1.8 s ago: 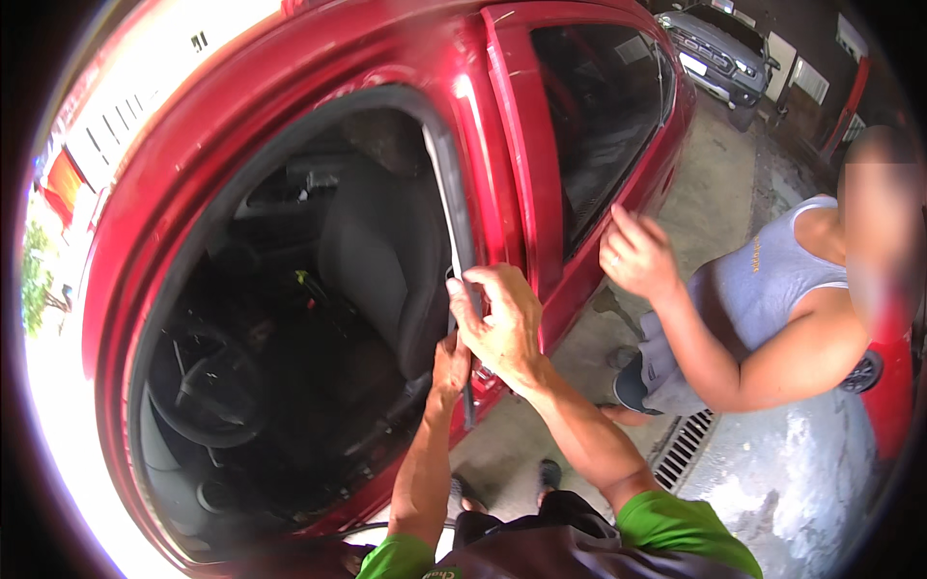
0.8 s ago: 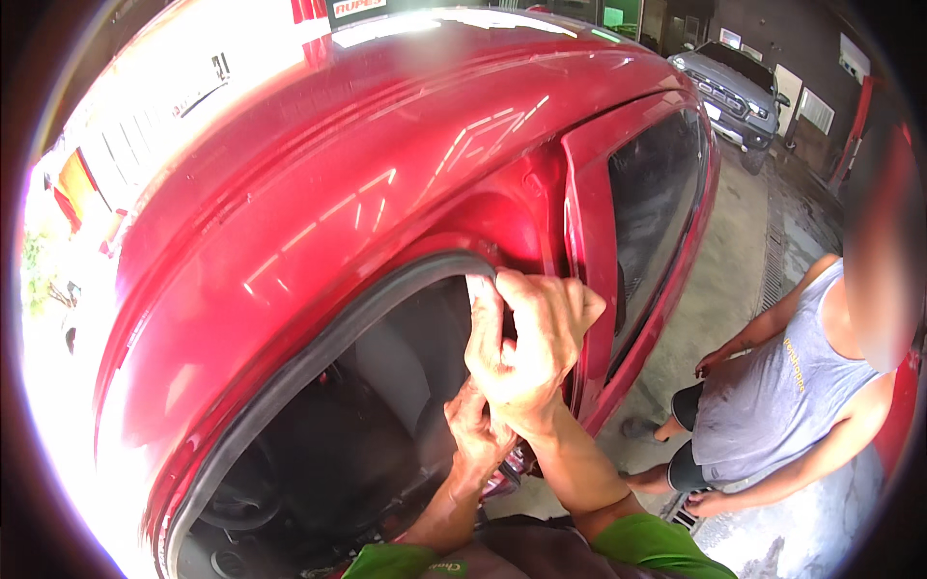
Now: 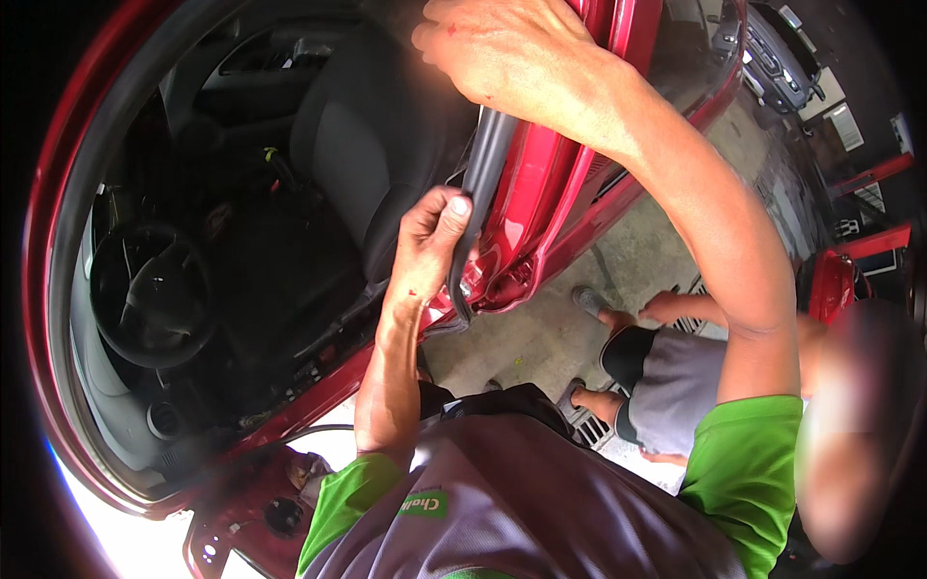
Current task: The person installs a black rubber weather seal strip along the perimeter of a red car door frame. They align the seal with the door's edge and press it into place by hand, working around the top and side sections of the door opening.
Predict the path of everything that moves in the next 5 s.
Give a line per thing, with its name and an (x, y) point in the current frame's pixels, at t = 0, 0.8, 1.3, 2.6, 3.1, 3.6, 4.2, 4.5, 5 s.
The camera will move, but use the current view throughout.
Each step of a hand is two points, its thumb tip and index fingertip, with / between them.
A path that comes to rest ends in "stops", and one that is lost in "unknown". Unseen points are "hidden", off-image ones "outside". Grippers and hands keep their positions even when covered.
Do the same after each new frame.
black rubber weather seal strip: (490, 152) (481, 88) (476, 75) (390, 118) (441, 163) (475, 163) stops
left hand: (465, 194)/(474, 207) (455, 175)/(449, 166) (442, 157)/(446, 161) (378, 7)/outside (463, 283)/(431, 257) (400, 430)/(395, 434) (433, 499)/(434, 501) (393, 490)/(394, 487) (424, 506)/(427, 503)
right hand: (453, 53)/(464, 45) (470, 146)/(616, 104) (480, 139)/(609, 104) (512, 172)/(598, 136) (519, 163)/(604, 135) (526, 155)/(605, 128) (542, 144)/(615, 115) (541, 176)/(592, 140) (480, 295)/(492, 264)

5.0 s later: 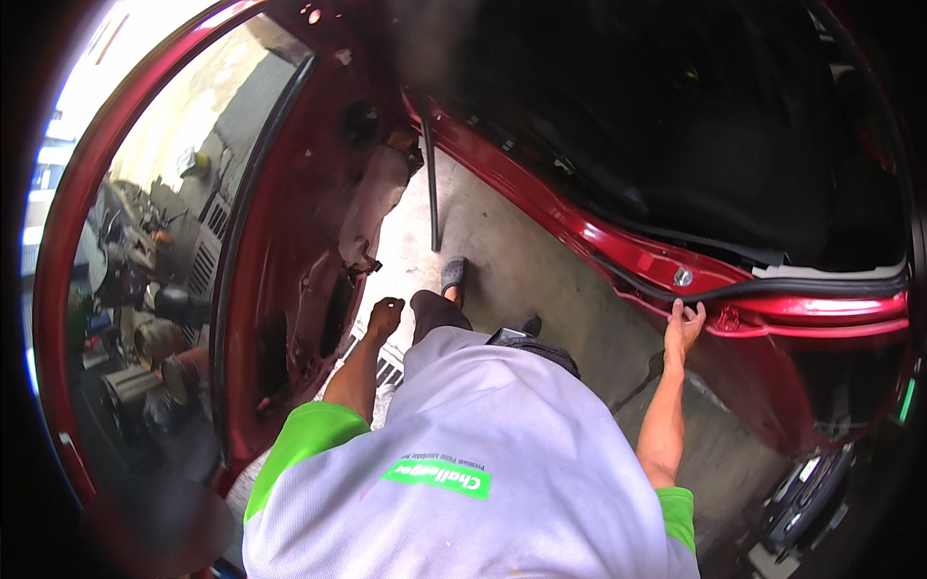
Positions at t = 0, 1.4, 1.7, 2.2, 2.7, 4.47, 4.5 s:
black rubber weather seal strip: (789, 287) (770, 273) (769, 271) (772, 269) (767, 294) (830, 303) (832, 303)
left hand: (398, 302)/(395, 304) (446, 377)/(443, 374) (448, 390)/(447, 392) (465, 344)/(460, 344) (521, 186)/(479, 168) (726, 277)/(708, 273) (731, 277)/(712, 274)
right hand: (679, 296)/(696, 298) (683, 277)/(679, 286) (684, 269)/(678, 274) (690, 256)/(683, 260) (700, 274)/(695, 280) (765, 259)/(777, 249) (765, 259)/(777, 249)

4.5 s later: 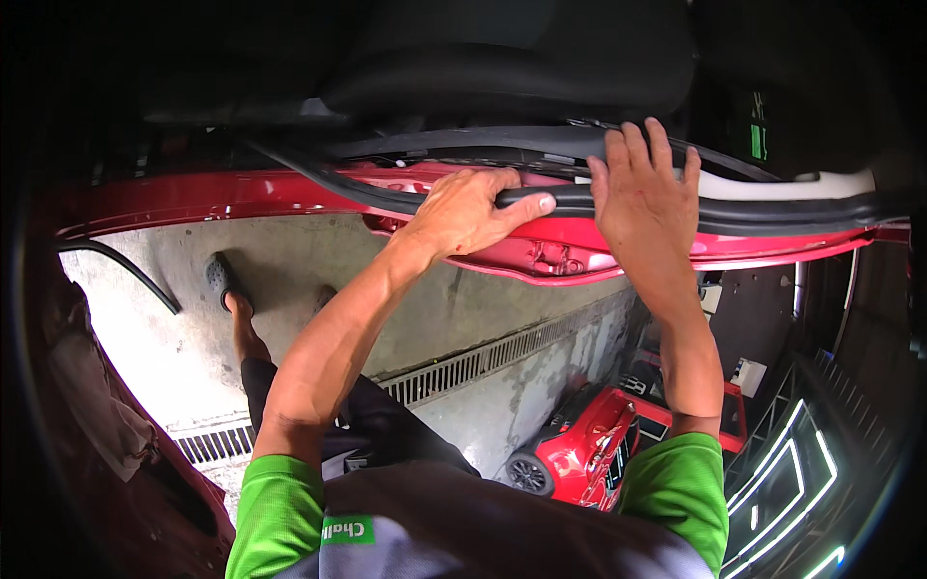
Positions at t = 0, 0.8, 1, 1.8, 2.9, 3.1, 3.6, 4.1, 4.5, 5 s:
black rubber weather seal strip: (739, 216) (663, 195) (683, 189) (712, 181) (726, 199) (753, 247) (717, 205) (717, 200) (721, 202) (713, 165)
left hand: (540, 205)/(498, 192) (566, 180)/(532, 167) (624, 211)/(635, 157) (605, 182)/(634, 143) (629, 205)/(655, 177) (893, 149)/(841, 42) (826, 126)/(787, 54) (813, 137)/(802, 100) (793, 155)/(801, 113) (770, 204)/(771, 114)
right hand: (600, 160)/(619, 132) (726, 207)/(747, 183) (735, 203)/(748, 188) (789, 214)/(774, 201) (800, 217)/(780, 203) (804, 223)/(783, 208) (802, 219)/(785, 210) (794, 209)/(783, 202) (795, 209)/(786, 201) unknown

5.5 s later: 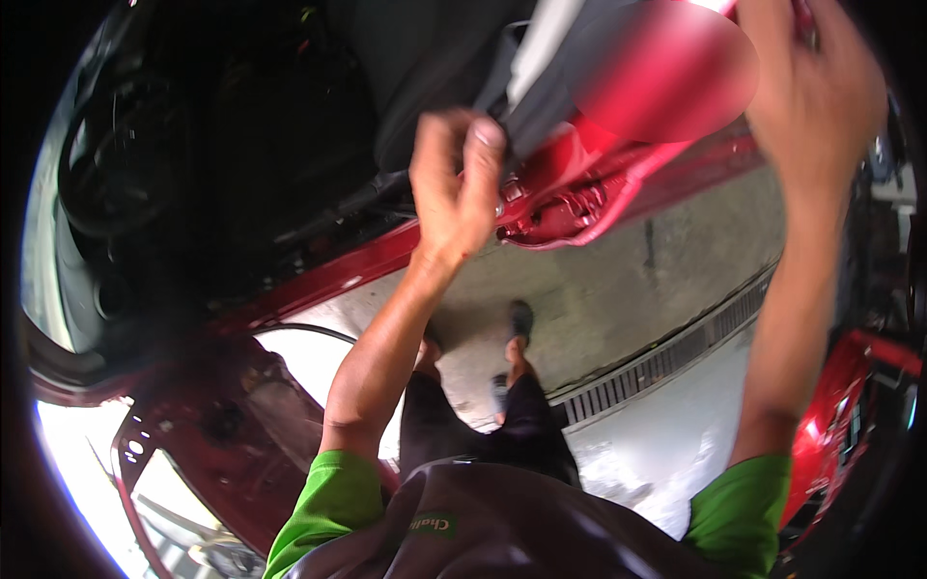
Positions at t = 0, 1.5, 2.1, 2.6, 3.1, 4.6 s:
black rubber weather seal strip: (558, 87) (664, 104) (653, 113) (534, 81) (569, 148) (556, 173)
left hand: (484, 123)/(482, 110) (547, 176)/(526, 149) (522, 171)/(523, 151) (486, 154)/(490, 151) (505, 169)/(506, 150) (479, 184)/(479, 175)
right hand: outside (578, 155)/(589, 152) (545, 162)/(568, 147) (489, 157)/(511, 164) (507, 163)/(518, 165) (480, 171)/(491, 172)

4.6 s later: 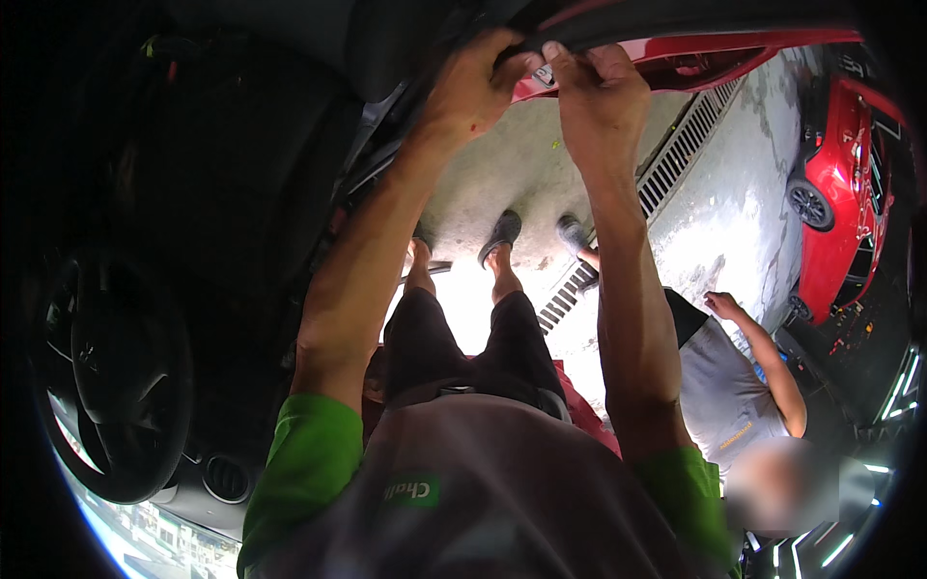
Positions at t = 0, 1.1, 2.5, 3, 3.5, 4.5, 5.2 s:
black rubber weather seal strip: (637, 22) (603, 36) (588, 59) (611, 49) (595, 62) (579, 55) (634, 34)
left hand: (537, 56)/(516, 46) (477, 95)/(467, 93) (441, 128)/(433, 125) (443, 126)/(442, 130) (438, 138)/(437, 135) (420, 149)/(406, 151) (448, 134)/(428, 121)
right hand: (562, 43)/(566, 40) (496, 81)/(502, 73) (446, 114)/(450, 117) (445, 111)/(451, 107) (434, 117)/(441, 113) (430, 129)/(438, 122) (490, 99)/(491, 81)

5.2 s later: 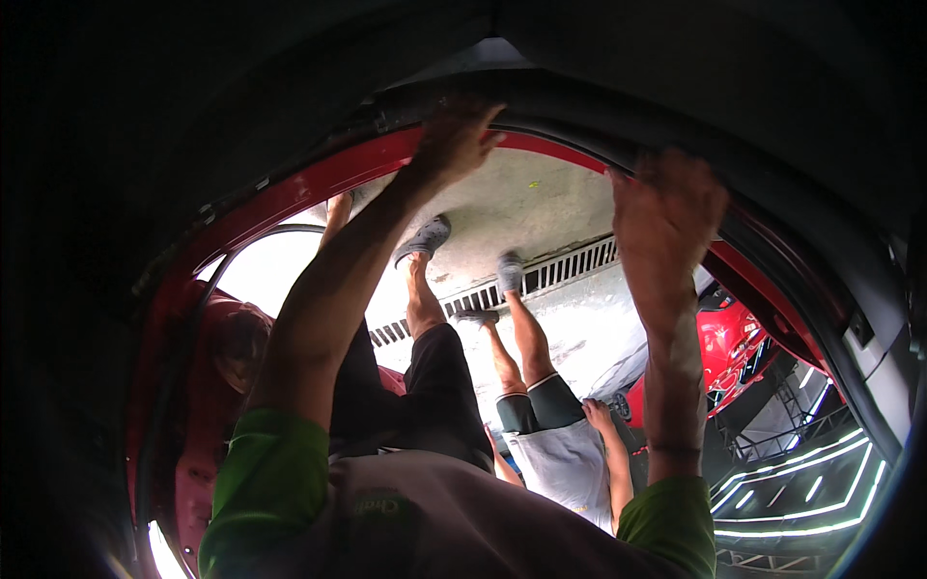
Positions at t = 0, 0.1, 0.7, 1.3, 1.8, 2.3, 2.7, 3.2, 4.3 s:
black rubber weather seal strip: (775, 268) (772, 266) (755, 238) (757, 198) (600, 409) (121, 495) (114, 525) (130, 492) (134, 392)
left hand: (496, 135)/(487, 104) (510, 133)/(500, 104) (451, 123)/(430, 101) (312, 249)/(314, 253) (159, 390)/(154, 381) (126, 498)/(122, 478) (116, 501)/(120, 479) (121, 467)/(125, 441) (117, 377)/(118, 362)
right hand: (621, 179)/(639, 166) (617, 176)/(625, 160) (594, 150)/(591, 134) (583, 128)/(586, 115) (588, 123)/(597, 106) (172, 535)/(160, 535) unknown

